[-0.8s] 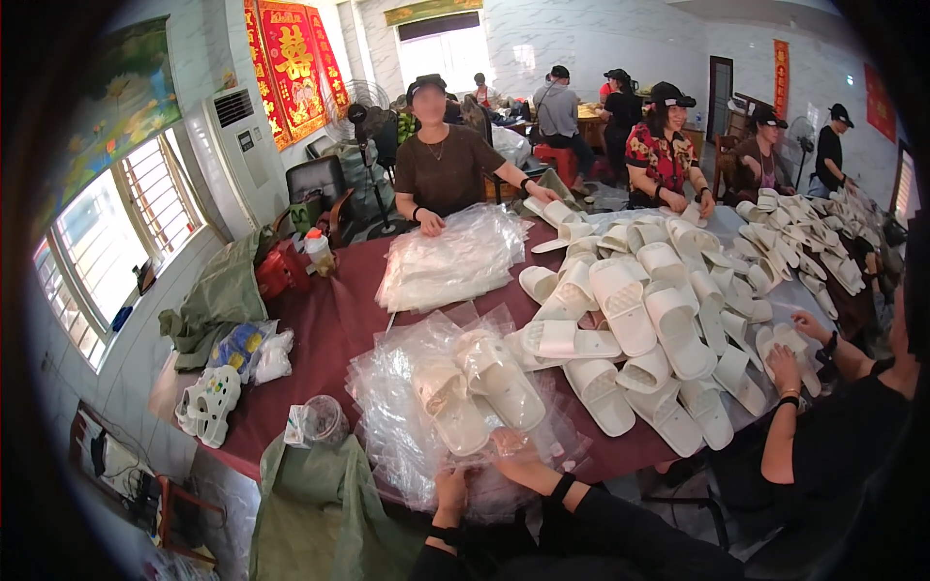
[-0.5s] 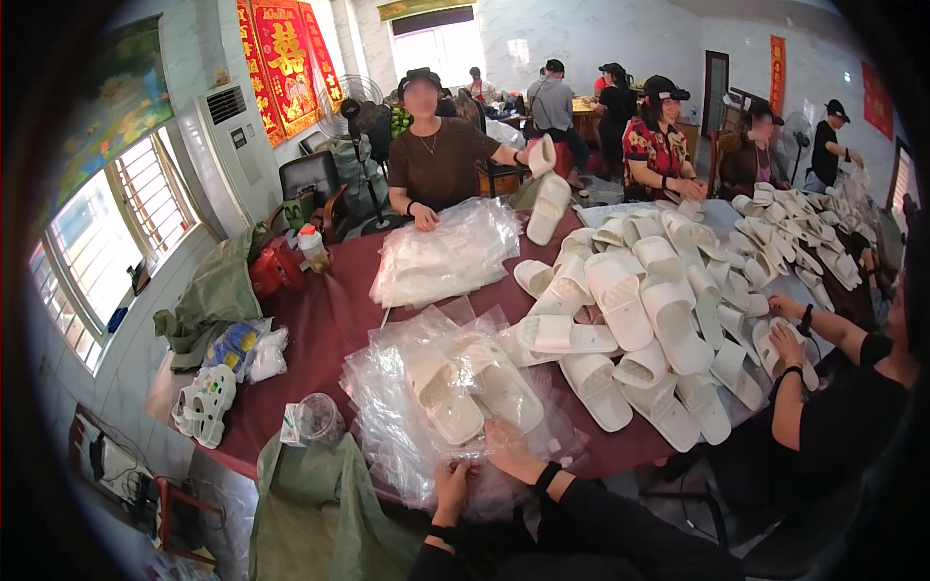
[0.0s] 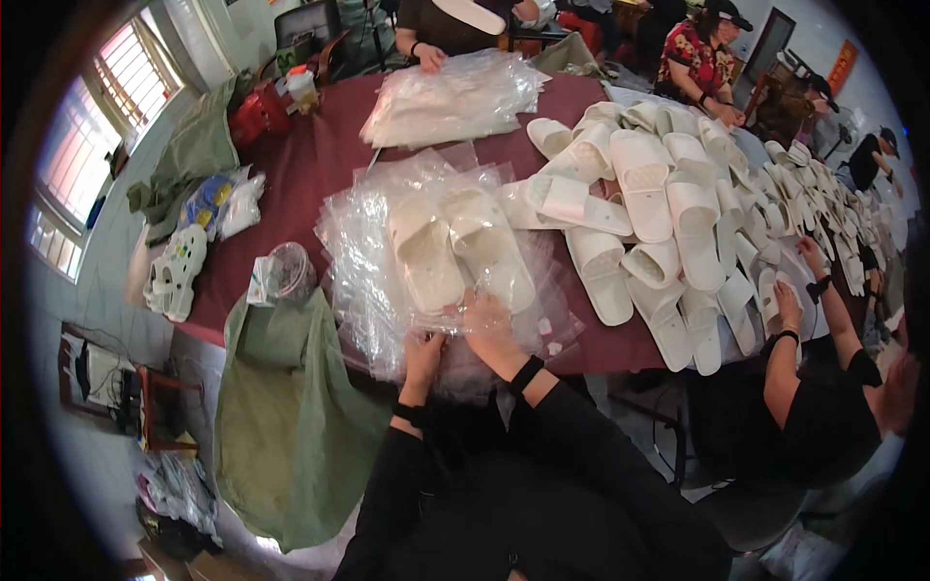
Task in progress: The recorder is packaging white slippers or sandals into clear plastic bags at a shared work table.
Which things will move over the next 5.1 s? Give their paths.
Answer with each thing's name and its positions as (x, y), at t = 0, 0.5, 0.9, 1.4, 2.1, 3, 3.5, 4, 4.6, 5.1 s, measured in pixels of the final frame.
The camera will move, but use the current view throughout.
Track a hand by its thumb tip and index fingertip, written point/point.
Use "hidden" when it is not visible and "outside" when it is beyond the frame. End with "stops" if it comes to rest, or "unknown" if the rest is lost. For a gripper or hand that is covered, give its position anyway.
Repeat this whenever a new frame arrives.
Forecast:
pair of white slippers in a clear plastic bag: (458, 254) (460, 261) (468, 264) (407, 374) (221, 412) hidden hidden hidden hidden hidden
empty clear plastic bag: hidden hidden hidden hidden hidden (419, 341) (438, 311) (440, 292) stops
left hand: (440, 330)/(444, 331) (446, 313)/(448, 314) (470, 303)/(468, 306) (303, 325)/(304, 307) (124, 409)/(132, 400) (298, 403)/(291, 409) (446, 377)/(442, 340) (458, 319)/(451, 290) (441, 273)/(438, 243) (450, 316)/(441, 284)
right hand: (451, 313)/(467, 305) (465, 383)/(458, 365) (450, 378)/(434, 356) (451, 381)/(446, 344) (454, 358)/(456, 320) (466, 356)/(464, 319) (453, 369)/(448, 342) (465, 375)/(468, 339) stops

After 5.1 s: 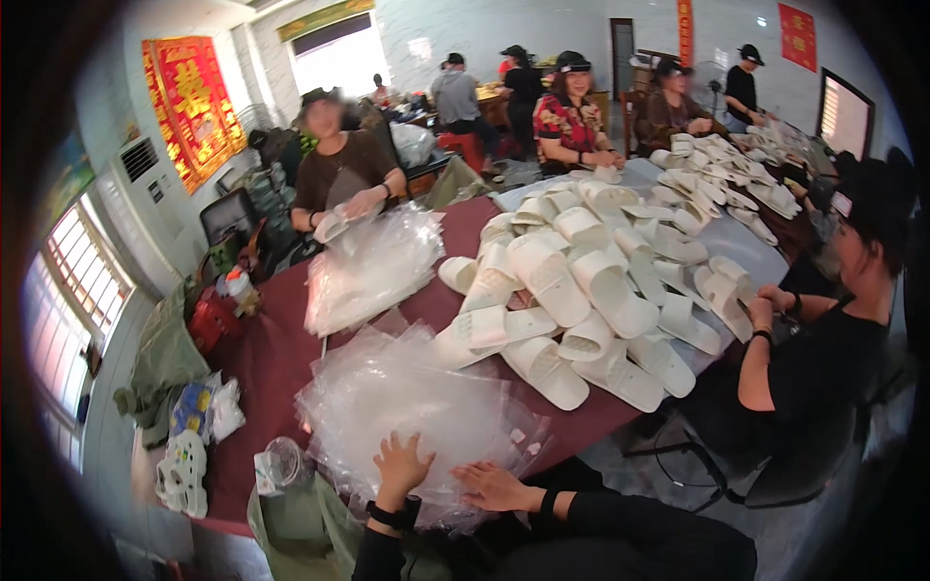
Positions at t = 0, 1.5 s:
left hand: (434, 456)/(416, 433) (445, 486)/(421, 450)
right hand: (466, 497)/(453, 470) (490, 330)/(494, 313)

